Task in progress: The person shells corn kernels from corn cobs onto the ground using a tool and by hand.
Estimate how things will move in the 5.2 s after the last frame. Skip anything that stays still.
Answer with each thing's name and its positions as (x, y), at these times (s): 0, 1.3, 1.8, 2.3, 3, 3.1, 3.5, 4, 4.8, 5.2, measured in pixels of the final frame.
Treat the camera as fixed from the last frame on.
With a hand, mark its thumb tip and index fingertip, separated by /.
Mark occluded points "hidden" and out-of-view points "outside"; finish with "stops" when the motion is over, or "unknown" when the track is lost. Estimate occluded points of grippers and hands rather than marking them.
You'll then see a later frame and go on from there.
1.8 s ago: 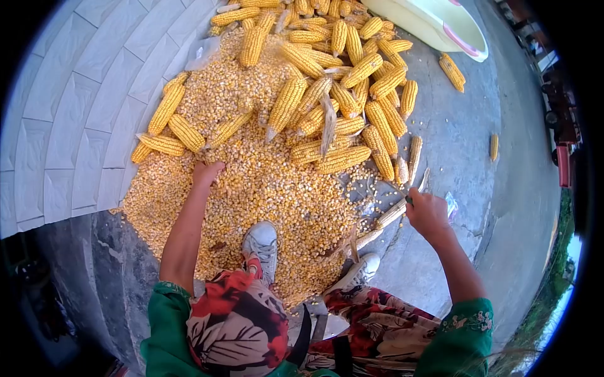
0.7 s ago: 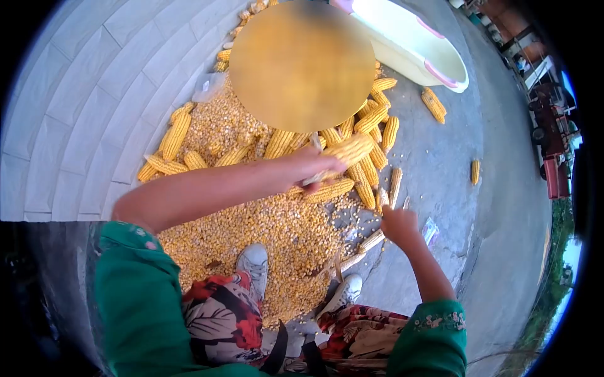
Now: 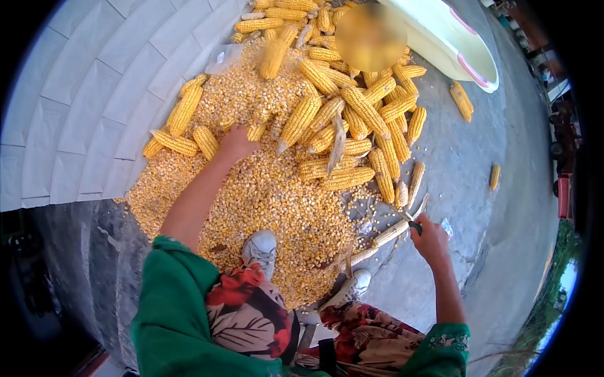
green-handled screwdriver: (412, 222) (408, 210) (409, 209) (411, 208) (407, 207) (407, 206) (406, 207) (408, 207) (408, 207) (412, 212)
yellow corn cob: (255, 129) (261, 127) (284, 159) (336, 31) hidden hidden hidden hidden hidden hidden
corn cob with grey patches: hidden hidden hidden (284, 112) (282, 132) (275, 138) (324, 54) hidden hidden hidden
yellow corn cob: (207, 142) (207, 142) (207, 142) (207, 142) (207, 142) (207, 142) (207, 142) (215, 147) (337, 47) hidden
left hand: (256, 146)/(242, 130) (264, 135)/(251, 115) (272, 164)/(287, 153) (284, 129)/(278, 132) (280, 149)/(284, 150) (277, 154)/(279, 155) (318, 79)/(321, 81) (225, 154)/(203, 146) (297, 97)/(275, 78) (299, 137)/(299, 137)
right hand: (415, 229)/(419, 224) (410, 215)/(415, 211) (411, 214)/(416, 209) (412, 212)/(417, 208) (409, 210)/(415, 205) (409, 211)/(414, 206) (411, 211)/(414, 206) (410, 213)/(414, 207) (410, 210)/(415, 206) (415, 217)/(419, 212)

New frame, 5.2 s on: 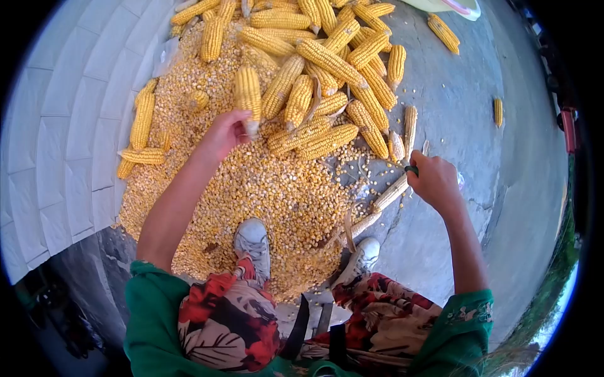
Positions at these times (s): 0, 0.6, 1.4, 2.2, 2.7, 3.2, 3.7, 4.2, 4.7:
green-handled screwdriver: (409, 169) (406, 169) (401, 165) (395, 163) (399, 169) (395, 167) (399, 167) (392, 163) (394, 163)
yellow corn cob: (300, 135) (319, 131) (370, 96) stops
yellow corn cob: hidden hidden hidden (251, 173) (217, 150) (251, 54) hidden hidden hidden
yellow corn cob: hidden hidden (283, 131) hidden hidden hidden hidden (296, 139) (294, 122)
left hand: (250, 113)/(255, 113) (315, 150)/(299, 143) (221, 124)/(201, 116) (247, 187)/(260, 163) (231, 158)/(223, 143) (240, 52)/(258, 55) (271, 150)/(268, 123) (288, 158)/(275, 145) (276, 116)/(285, 129)
right hand: (412, 175)/(417, 167) (412, 175)/(416, 168) (407, 168)/(410, 162) (400, 165)/(404, 157) (406, 172)/(408, 164) (405, 171)/(407, 166) (406, 169)/(409, 163) (400, 166)/(403, 159) (401, 166)/(404, 159)

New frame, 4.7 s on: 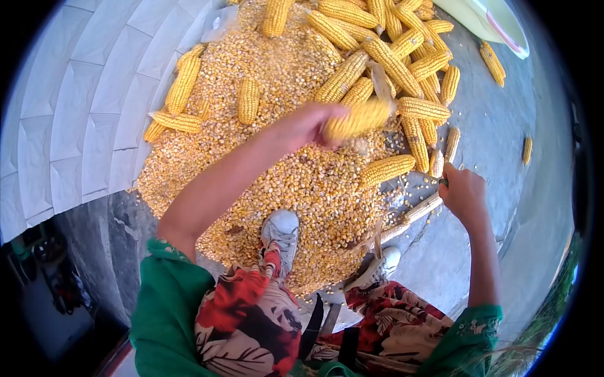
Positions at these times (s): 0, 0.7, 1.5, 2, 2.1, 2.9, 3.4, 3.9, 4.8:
green-handled screwdriver: (441, 181) (443, 182) (440, 179) (436, 176) (436, 176) (436, 175) (442, 180) (438, 177) (432, 172)
yellow corn cob: (182, 85) (182, 85) (184, 77) (193, 89) (203, 95) outside hidden hidden hidden
yellow corn cob: (176, 122) (176, 122) (176, 122) (176, 122) (176, 122) (176, 122) (176, 122) (176, 122) (227, 43)
yellow corn cob: hidden hidden hidden (178, 83) (178, 83) (178, 83) (245, 116) (385, 13) hidden
left hand: (350, 111)/(351, 125) (252, 105)/(250, 110) (190, 86)/(170, 86) (195, 108)/(181, 93) (201, 118)/(189, 99) outside (245, 136)/(232, 113) (245, 103)/(230, 90) (189, 68)/(207, 58)
right hand: (446, 185)/(451, 180) (448, 186)/(454, 181) (446, 183)/(450, 178) (441, 179)/(445, 173) (440, 179)/(444, 172) (441, 177)/(446, 172) (446, 183)/(450, 177) (445, 178)/(449, 171) (439, 173)/(441, 166)

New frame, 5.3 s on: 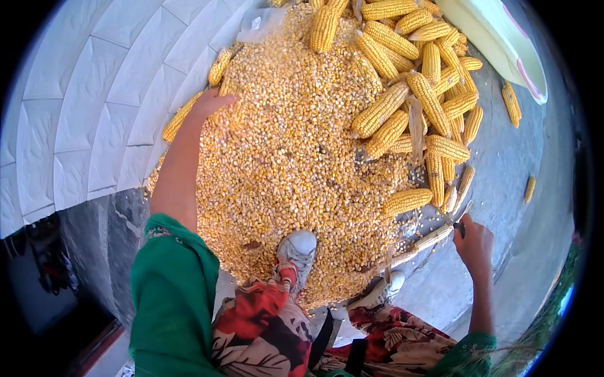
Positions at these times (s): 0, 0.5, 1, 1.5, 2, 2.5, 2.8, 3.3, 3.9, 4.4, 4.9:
small yellow corn cob: (220, 67) (220, 67) (220, 67) (223, 61) (264, 40) hidden hidden hidden hidden hidden hidden
yellow corn cob: (228, 89) (271, 109) (302, 113) hidden hidden hidden hidden hidden hidden hidden hidden
long yellow corn cob: hidden (285, 144) (292, 136) (292, 136) (292, 136) (292, 136) (290, 145) (277, 180) stops
small clear plastic bag: (261, 25) (261, 25) (261, 25) (261, 25) (261, 25) (260, 30) (272, 70) (257, 122) (252, 109) (306, 83) (388, 111)
left hand: (236, 100)/(226, 98) (283, 139)/(264, 109) (314, 104)/(314, 115) (226, 69)/(207, 65) (262, 39)/(270, 43) (300, 49)/(276, 32) (301, 101)/(286, 80) (260, 154)/(258, 137) (238, 117)/(230, 111) (297, 96)/(292, 97) (277, 108)/(268, 86)
right hand: (459, 230)/(464, 228) (460, 223)/(464, 219) (460, 222)/(465, 218) (464, 220)/(470, 215) (461, 222)/(466, 218) (462, 225)/(467, 220) (465, 223)/(470, 218) (466, 227)/(471, 223) (463, 226)/(468, 222) stops

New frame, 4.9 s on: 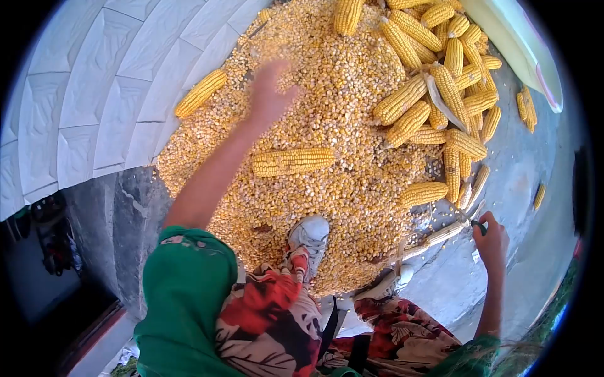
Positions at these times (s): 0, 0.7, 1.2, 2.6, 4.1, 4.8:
green-handled screwdriver: (473, 222) (469, 220) (446, 123) (367, 171) (460, 202) (456, 194)
yellow corn cob with dark spots: (201, 92) (257, 117) (223, 108) (232, 106) (373, 141) (411, 137)
small clear plastic bag: (416, 101) (495, 162) stops
yellow corn cob: hidden hidden hidden (337, 139) (370, 177) (370, 177)
left hand: (299, 87)/(290, 65) (254, 138)/(241, 113) (231, 123)/(212, 107) (235, 120)/(220, 102) (360, 163)/(360, 128) (291, 20)/(271, 14)
right hand: (476, 229)/(482, 225) (472, 228)/(477, 222) (456, 143)/(458, 123) (393, 203)/(381, 177) (467, 217)/(467, 207) (469, 217)/(468, 203)

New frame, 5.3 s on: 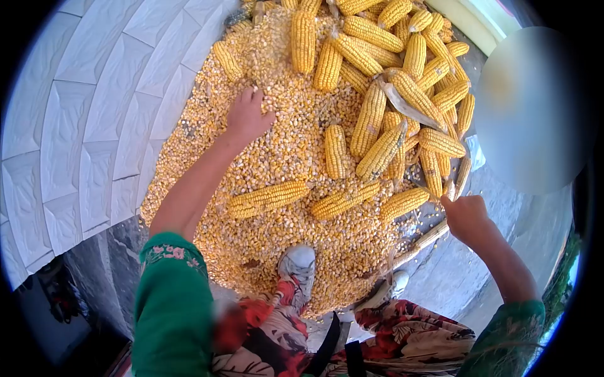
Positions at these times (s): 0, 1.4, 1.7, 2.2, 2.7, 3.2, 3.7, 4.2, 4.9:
green-handled screwdriver: (434, 196) (434, 194) (434, 194) (430, 194) (431, 202) (444, 261) (448, 310) outside (454, 343)
long yellow corn cob: (269, 199) (269, 199) (269, 199) (269, 199) (269, 199) (290, 213) (293, 218) (356, 235) (394, 187)
short yellow corn cob: (227, 60) (229, 18) hidden hidden hidden hidden hidden hidden hidden
thin dark metal tool: hidden hidden (276, 57) (231, 53) (202, 99) stops
left hand: (270, 114)/(258, 90) (239, 24)/(237, 30) (275, 25)/(263, 27) (211, 88)/(212, 91) (231, 156)/(224, 138) (261, 215)/(268, 186) (266, 216)/(272, 186) (321, 238)/(338, 208) (345, 164)/(329, 164)
right hand: (453, 215)/(450, 206) (452, 213)/(449, 207) (452, 213)/(449, 207) (452, 219)/(448, 211) (446, 224)/(444, 217) (423, 239)/(428, 227) (443, 318)/(453, 306) outside (448, 360)/(460, 350)

